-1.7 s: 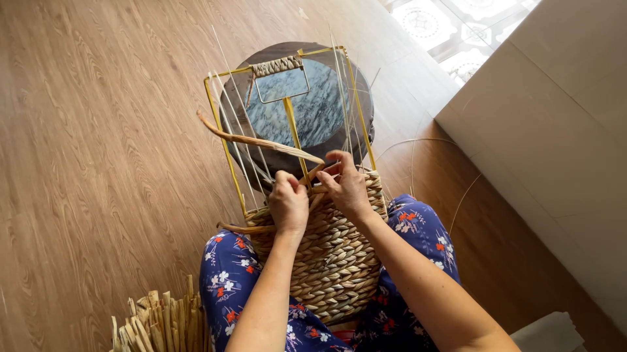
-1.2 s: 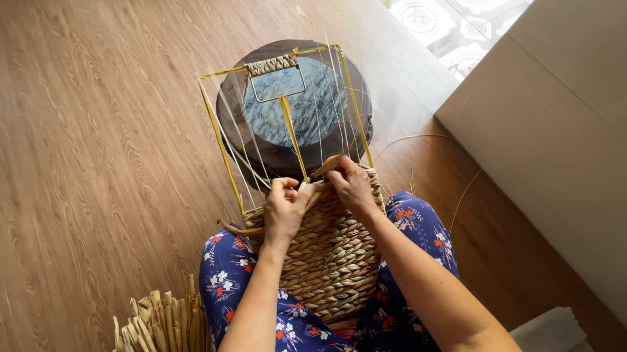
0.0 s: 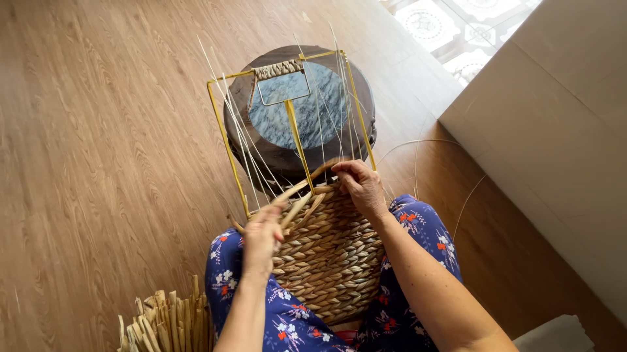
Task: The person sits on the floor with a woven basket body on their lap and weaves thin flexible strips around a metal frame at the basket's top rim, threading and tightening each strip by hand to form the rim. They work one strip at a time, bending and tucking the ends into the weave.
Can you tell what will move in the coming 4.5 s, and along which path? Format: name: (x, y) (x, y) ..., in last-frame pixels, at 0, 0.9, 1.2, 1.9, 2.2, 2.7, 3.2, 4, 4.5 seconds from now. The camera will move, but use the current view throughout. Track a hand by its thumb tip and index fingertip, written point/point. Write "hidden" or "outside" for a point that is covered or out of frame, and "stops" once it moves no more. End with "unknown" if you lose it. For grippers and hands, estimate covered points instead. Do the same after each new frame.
orange-tan dried fiber strip: (304, 183) (256, 208) (247, 215) (240, 223) (239, 229) (287, 208) (270, 200) (284, 211) (225, 239)
pale tan dried fiber strip: (295, 210) (308, 213) (246, 200) (262, 158) (219, 160) (213, 209) hidden hidden hidden
left hand: (276, 209)/(286, 209) (289, 230)/(292, 225) (224, 210)/(231, 208) (303, 181)/(303, 190) (276, 169)/(288, 161) (275, 207)/(269, 207) (263, 205)/(260, 198) (270, 182)/(260, 156) (282, 211)/(282, 207)
right hand: (339, 172)/(335, 169) (327, 180)/(322, 172) (312, 200)/(304, 188) (309, 186)/(312, 183) (303, 187)/(302, 189) (304, 189)/(305, 184) (291, 202)/(293, 196) (295, 191)/(295, 189) (298, 193)/(298, 186)

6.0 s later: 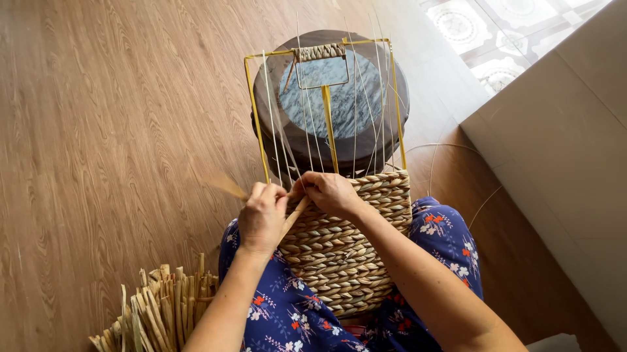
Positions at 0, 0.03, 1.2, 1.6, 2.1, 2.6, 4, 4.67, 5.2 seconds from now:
orange-tan dried fiber strip: (235, 189) (221, 206) (257, 151) (285, 210) (283, 200) (242, 165) (263, 196) (271, 139) (219, 195)
pale tan dried fiber strip: (292, 218) (290, 220) (291, 192) (275, 193) (240, 203) (202, 214) hidden hidden (250, 210)
left hand: (288, 195)/(279, 188) (285, 196)/(277, 191) (293, 165)/(298, 171) (278, 191)/(267, 176) (269, 205)/(275, 187) (278, 187)/(278, 182) (259, 197)/(257, 193) (267, 172)/(274, 176) (203, 207)/(204, 200)
right hand: (306, 188)/(300, 188) (305, 186)/(301, 186) (305, 177)/(304, 172) (298, 190)/(293, 187) (303, 166)/(304, 167) (291, 179)/(293, 177) (272, 198)/(272, 186) (282, 181)/(282, 183) (260, 179)/(253, 174)

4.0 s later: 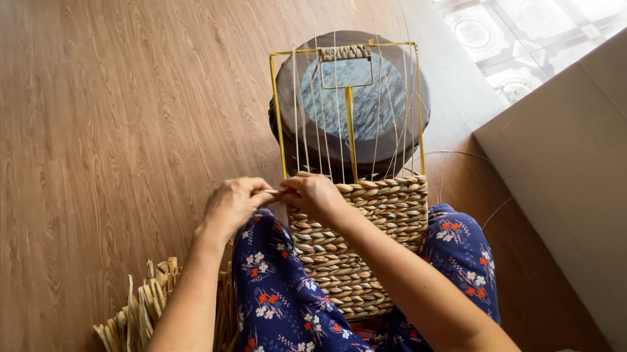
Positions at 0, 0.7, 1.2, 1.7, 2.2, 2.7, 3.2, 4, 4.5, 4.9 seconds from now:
orange-tan dried fiber strip: (274, 195) (284, 138) (231, 192) (241, 149) (292, 186) (305, 143) (345, 200) (353, 166) (313, 190) (317, 193)
pale tan dried fiber strip: hidden hidden (261, 208) (246, 189) (238, 177) (236, 166) (303, 204) (306, 200) (311, 203) (314, 174)
left hand: (271, 196)/(269, 191) (278, 171)/(284, 176) (214, 203)/(215, 196) (282, 189)/(287, 196) (285, 194)/(288, 190) (285, 175)/(295, 185) (291, 185)/(294, 181) (303, 181)/(299, 180) (292, 172)/(294, 173) (308, 180)/(307, 181)
right hand: (283, 197)/(284, 185) (292, 181)/(292, 183) (272, 177)/(265, 172) (267, 179)/(270, 175) (301, 175)/(298, 167) (294, 174)/(296, 172) (308, 224)/(303, 216) (312, 188)/(313, 171) (323, 201)/(315, 180) (323, 177)/(316, 164)

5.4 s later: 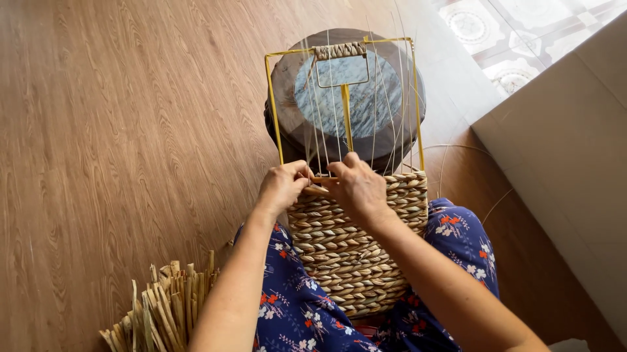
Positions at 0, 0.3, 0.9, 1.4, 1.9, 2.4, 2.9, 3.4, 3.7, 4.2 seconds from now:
orange-tan dried fiber strip: (316, 191) (324, 192) (336, 179) (326, 159) (334, 185) (334, 183) (334, 184) (332, 187) (343, 185) (346, 179)
pale tan dried fiber strip: (325, 180) (320, 181) (337, 191) (324, 195) (334, 196) (336, 193) (336, 194) (333, 198) (341, 199) (340, 193)
long straw-colored fiber strip: hidden hidden hidden hidden hidden hidden hidden (284, 190) (258, 238) hidden
left hand: (305, 179)/(308, 176) (304, 175)/(309, 173) (323, 189)/(324, 185) (314, 173)/(313, 174) (319, 173)/(324, 175) (216, 300)/(199, 297) (208, 310)/(203, 311) (281, 196)/(287, 187) (324, 184)/(322, 178) (321, 178)/(320, 174)
right hand: (323, 180)/(332, 170) (332, 183)/(350, 183) (340, 176)/(343, 168) (330, 174)/(330, 174) (344, 185)/(356, 185) (346, 182)/(361, 183) (346, 183)/(360, 183) (345, 188)/(356, 186) (365, 162)/(360, 159) unknown

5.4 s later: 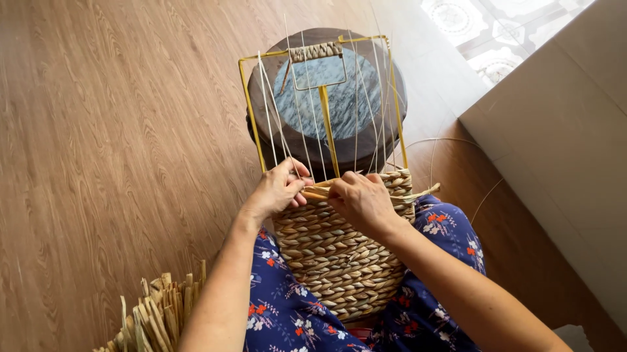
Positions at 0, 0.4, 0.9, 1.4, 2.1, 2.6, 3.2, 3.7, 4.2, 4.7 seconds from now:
orange-tan dried fiber strip: (318, 189) hidden hidden hidden hidden (333, 200) (333, 202) hidden hidden hidden
pale tan dried fiber strip: (313, 197) (316, 172) (324, 178) (332, 183) (334, 188) (335, 191) (335, 193) (329, 190) (342, 163) (332, 165)
long straw-colored fiber strip: (397, 198) (396, 198) (343, 201) (335, 195) (367, 142) (361, 161) (351, 185) (392, 181) (353, 184) (411, 203)
left hand: (306, 179)/(306, 175) (310, 179)/(308, 180) (314, 180)/(319, 175) (317, 175)/(312, 172) (322, 176)/(322, 178) (330, 180)/(332, 178) (325, 168)/(327, 171) (329, 176)/(327, 173) (332, 173)/(326, 177) (332, 174)/(325, 181)
right hand: (328, 200)/(336, 191) (328, 161)/(325, 155) (332, 181)/(338, 174) (340, 197)/(351, 191) (332, 166)/(331, 168) (370, 156)/(366, 136) (363, 182)/(377, 179) (343, 196)/(344, 187) (355, 184)/(362, 182) (340, 179)/(338, 174)

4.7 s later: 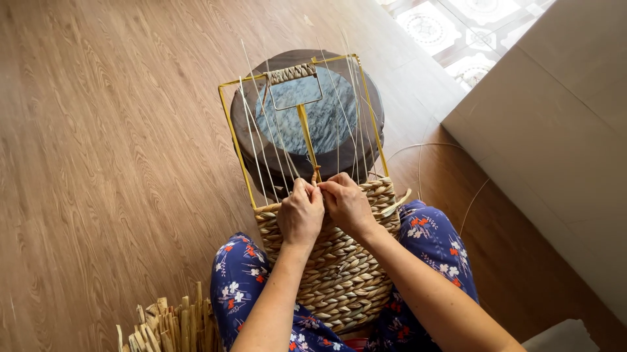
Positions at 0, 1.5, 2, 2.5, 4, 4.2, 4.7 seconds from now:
pale tan dried fiber strip: (315, 175) (330, 190) (332, 191) (330, 190) hidden hidden hidden
long straw-colored fiber strip: (394, 206) (394, 214) (398, 215) (399, 211) (366, 209) (367, 207) (394, 206)
long golden dried fiber strip: hidden hidden hidden hidden hidden (549, 182) (417, 201)
left hand: (316, 184)/(310, 191) (315, 209)/(312, 189) (181, 303)/(171, 303) (196, 320)/(193, 318) (314, 188)/(318, 192) stops
right hand: (324, 189)/(322, 184) (343, 185)/(341, 181) (343, 187)/(343, 185) (342, 186)/(342, 185) (619, 115)/(614, 111) (411, 173)/(409, 165) (324, 185)/(330, 184)

